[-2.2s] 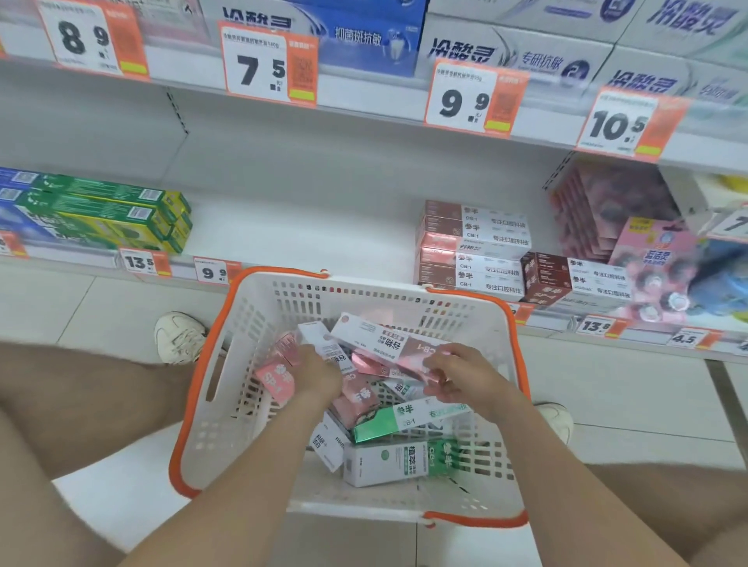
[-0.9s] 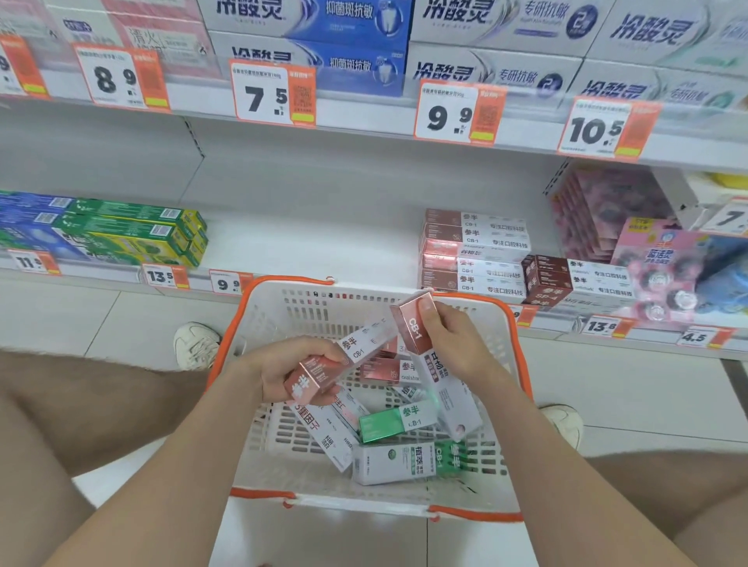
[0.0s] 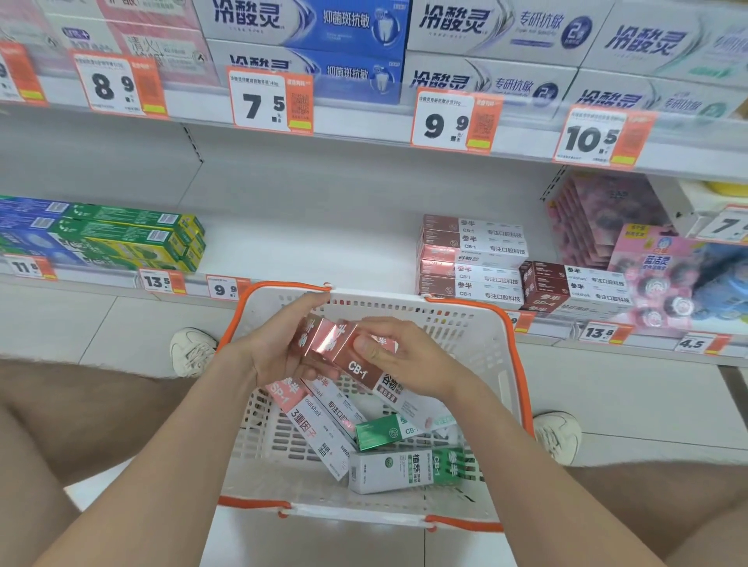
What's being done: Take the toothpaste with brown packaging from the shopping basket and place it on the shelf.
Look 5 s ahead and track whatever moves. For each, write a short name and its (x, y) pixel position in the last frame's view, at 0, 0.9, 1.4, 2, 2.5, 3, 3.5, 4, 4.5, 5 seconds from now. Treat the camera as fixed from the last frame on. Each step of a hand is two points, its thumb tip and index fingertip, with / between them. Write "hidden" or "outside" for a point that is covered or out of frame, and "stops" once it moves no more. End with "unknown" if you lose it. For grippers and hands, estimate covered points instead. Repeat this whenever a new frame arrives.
brown and white CB-1 toothpaste box: (392, 383) (472, 296) (474, 260) (474, 274) stops
brown and white CB-1 toothpaste box: (321, 340) (409, 267) (464, 240) (468, 257) (473, 259) stops
red-brown and white SP-1 toothpaste box: hidden (407, 356) (407, 356) (407, 356) (407, 356) (407, 356) (407, 356) (407, 356) (402, 367) (387, 332)
red-brown and white SP-1 toothpaste box: (400, 384) (400, 384) (400, 384) (400, 384) (400, 384) (400, 384) (400, 384) (400, 384) (400, 391) (383, 359)
red-brown and white SP-1 toothpaste box: (311, 423) (311, 423) (311, 423) (311, 423) (311, 423) (311, 423) (311, 423) (311, 423) (329, 432) (324, 425)
left hand: (337, 297)/(350, 335) (415, 248)/(416, 261) (455, 254)/(444, 241) (434, 265)/(434, 264) (437, 266)/(437, 266) (426, 254)/(418, 244) (315, 398)/(307, 377) (308, 389)/(309, 369) (297, 387)/(312, 374) (315, 283)/(335, 292)
right hand: (351, 337)/(340, 328) (467, 338)/(453, 279) (482, 291)/(487, 227) (503, 294)/(504, 258) (507, 296)/(511, 265) (509, 284)/(499, 275) (407, 432)/(406, 362) (392, 407)/(396, 340) (391, 408)/(391, 349) (364, 322)/(362, 322)

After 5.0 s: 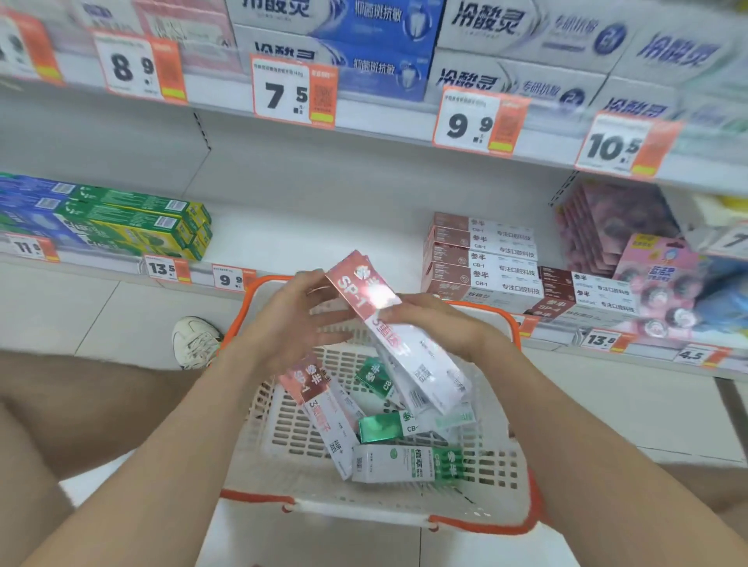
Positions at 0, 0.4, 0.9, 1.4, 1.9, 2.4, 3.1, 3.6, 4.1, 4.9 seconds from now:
red-brown and white SP-1 toothpaste box: (397, 330) (399, 326) (349, 322) (372, 291) (365, 236) (373, 260) stops
red-brown and white SP-1 toothpaste box: (392, 357) (367, 351) (410, 323) (351, 310) (360, 254) (368, 277) (374, 273) stops
left hand: (329, 278)/(347, 287) (359, 307)/(360, 306) (322, 283)/(346, 286) (323, 266)/(330, 249) (306, 248)/(309, 224) (316, 259)/(321, 268) (409, 260)/(410, 241) (451, 251)/(472, 237) (472, 288)/(455, 247) (466, 288)/(449, 255)
right hand: (376, 319)/(374, 318) (387, 297)/(368, 317) (421, 286)/(383, 305) (359, 257)/(351, 258) (337, 263)/(357, 213) (356, 291)/(360, 245) (465, 247)/(459, 234) (496, 256)/(497, 234) (497, 249)/(496, 232) (463, 243)/(456, 224)

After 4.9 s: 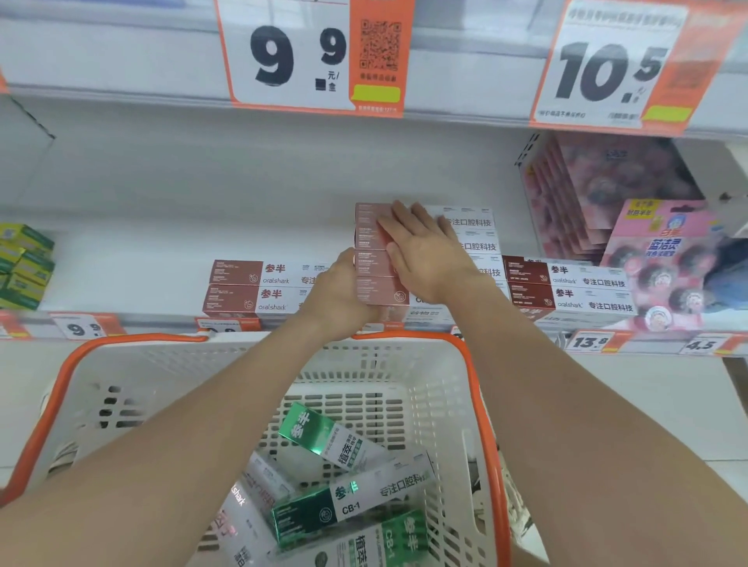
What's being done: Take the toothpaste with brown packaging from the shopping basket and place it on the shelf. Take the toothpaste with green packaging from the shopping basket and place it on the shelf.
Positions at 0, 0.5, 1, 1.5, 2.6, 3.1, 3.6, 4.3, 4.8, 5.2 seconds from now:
red-brown and white SP-1 toothpaste box: (242, 526) (242, 526) (242, 526) (242, 526) (217, 473) (314, 428) (337, 434) (268, 442) (274, 294) (242, 198)
red-brown and white SP-1 toothpaste box: (269, 476) (269, 476) (269, 476) (269, 476) (269, 476) (269, 476) (259, 473) (173, 521) (179, 443) (125, 298)
red-brown and white SP-1 toothpaste box: hidden hidden hidden hidden hidden (234, 515) (234, 523) outside outside (54, 267)
left hand: (399, 313)/(376, 263) (363, 314)/(358, 306) (364, 313)/(375, 298) (294, 351)/(300, 342) (152, 486)/(198, 436) (196, 485)/(216, 431) (187, 506)/(229, 436) (88, 566)/(88, 535) (75, 486)/(104, 429) (58, 347)/(41, 289)
right hand: (394, 243)/(385, 215) (487, 310)/(481, 277) (501, 318)/(498, 294) (434, 329)/(418, 325) (187, 553)/(211, 467) (287, 464)/(335, 437) (321, 475)/(357, 422) (229, 463)/(254, 458) (209, 327)/(280, 319) (241, 214)/(254, 175)

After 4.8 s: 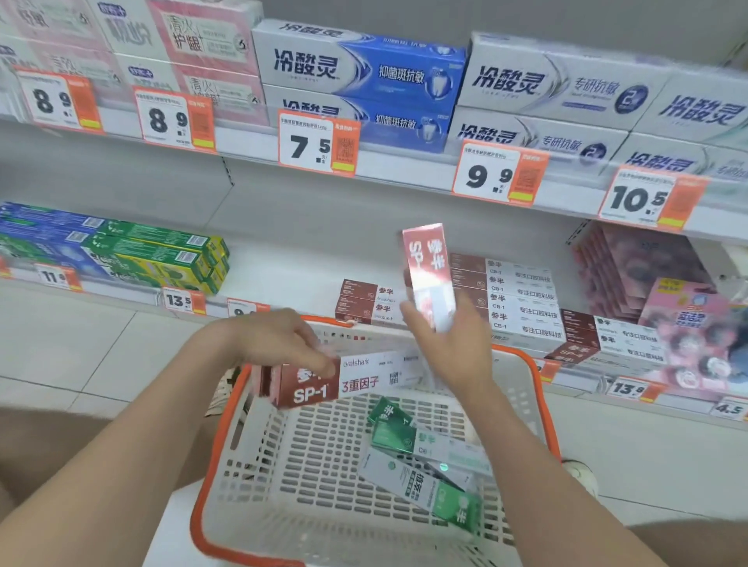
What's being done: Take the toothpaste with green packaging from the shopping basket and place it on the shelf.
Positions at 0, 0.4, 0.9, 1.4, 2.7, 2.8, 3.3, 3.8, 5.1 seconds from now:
red-brown and white SP-1 toothpaste box: (432, 292) (394, 237) (390, 273) hidden hidden hidden hidden hidden hidden
red-brown and white SP-1 toothpaste box: (356, 376) (343, 282) (303, 274) (330, 261) (388, 299) stops
red-brown and white SP-1 toothpaste box: (267, 381) (335, 258) (296, 250) (324, 233) (392, 278) (390, 276) (396, 282) stops
green and white toothpaste box: (432, 448) (432, 448) (432, 448) (432, 448) (432, 448) (432, 448) (432, 448) (410, 434) (398, 443)
green and white toothpaste box: (420, 489) (420, 489) (420, 489) (420, 489) (420, 489) (420, 489) (420, 489) (416, 483) (364, 470)
green and white toothpaste box: (415, 429) (415, 429) (415, 429) (415, 429) (415, 429) (415, 429) (415, 429) (420, 408) (403, 414)
left hand: (333, 371)/(321, 357) (322, 301)/(309, 271) (291, 291)/(273, 261) (314, 275)/(304, 244) (344, 287)/(346, 298) (346, 283)/(343, 292) (371, 408)/(369, 406) (367, 464)/(363, 445) (334, 430)/(324, 447)
right hand: (404, 302)/(429, 310) (395, 248)/(404, 226) (405, 284)/(394, 268) (357, 299)/(347, 221) (411, 326)/(407, 275) (407, 328)/(406, 269) (405, 393)/(399, 391) (439, 435)/(438, 404) (406, 441)/(418, 411)

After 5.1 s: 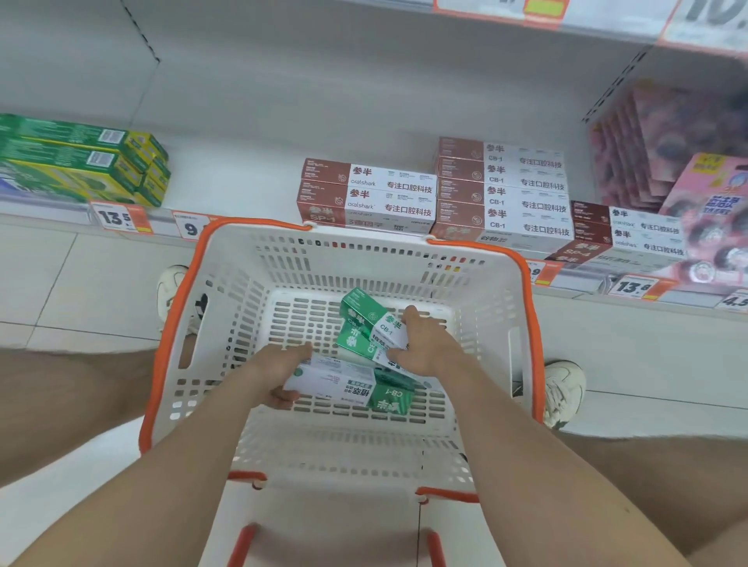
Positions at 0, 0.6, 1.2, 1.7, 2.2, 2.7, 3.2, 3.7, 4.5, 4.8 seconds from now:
green and white toothpaste box: (383, 357) (412, 362) (413, 361) (407, 359) (401, 357) (395, 355) (395, 355) (395, 355) (387, 349) (375, 357)
green and white toothpaste box: (348, 385) (366, 358) (341, 346) (331, 350) (380, 343) (344, 295) (179, 153) (224, 199) stops
green and white toothpaste box: (388, 327) (395, 329) (396, 338) (376, 325) (392, 322) (338, 275) (132, 100) (188, 162) (126, 129) (126, 129)
left hand: (313, 349)/(304, 365) (350, 344)/(339, 313) (385, 379)/(393, 367) (364, 368)/(307, 308) (353, 334)/(339, 313) (274, 231)/(290, 239) (100, 172)/(122, 173) (165, 212)/(160, 178) (303, 306)/(313, 310) (297, 311)/(307, 309)
right hand: (391, 355)/(404, 324) (393, 349)/(407, 318) (434, 366)/(410, 322) (372, 374)/(389, 313) (417, 386)/(407, 314) (370, 318)/(346, 277) (210, 185)/(222, 129) (248, 218)/(246, 169) (396, 369)/(395, 333) (379, 375)/(385, 353)

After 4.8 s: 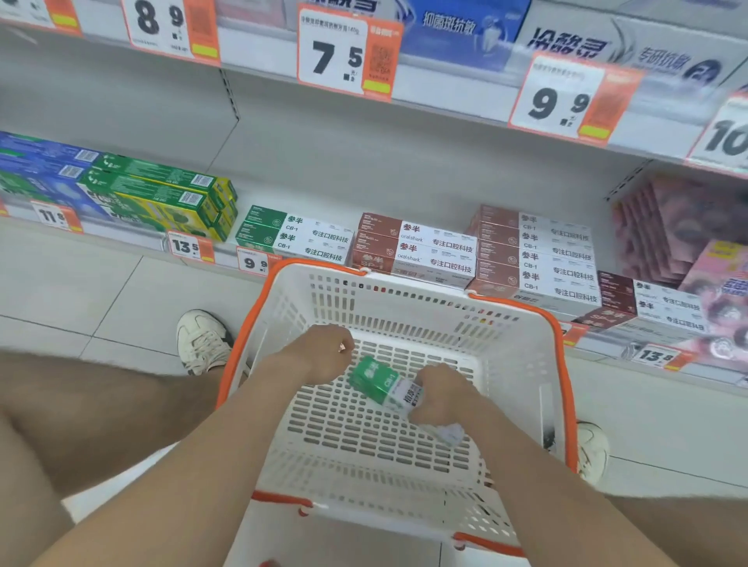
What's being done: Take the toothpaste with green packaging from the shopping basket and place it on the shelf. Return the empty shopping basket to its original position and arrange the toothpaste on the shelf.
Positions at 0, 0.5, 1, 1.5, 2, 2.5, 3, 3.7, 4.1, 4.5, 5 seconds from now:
green and white toothpaste box: (406, 400) (390, 344) (318, 245) (285, 223) (285, 226) (289, 229) stops
left hand: (345, 348)/(352, 346) (342, 281)/(349, 291) (257, 209)/(265, 221) (228, 245)/(223, 222) (234, 245)/(236, 221) (233, 210)/(243, 206) (242, 218)/(247, 214) (240, 219)/(251, 220) (230, 218)/(234, 231) (331, 286)/(333, 294) (340, 363)/(326, 335)
right hand: (413, 417)/(417, 396) (407, 331)/(414, 350) (349, 274)/(356, 239) (306, 238)/(305, 212) (320, 246)/(316, 220) (303, 243)/(301, 213) (335, 216)/(329, 212) (318, 245)/(319, 219) (320, 232)/(324, 214) (385, 288)/(375, 293) (480, 360)/(471, 362)

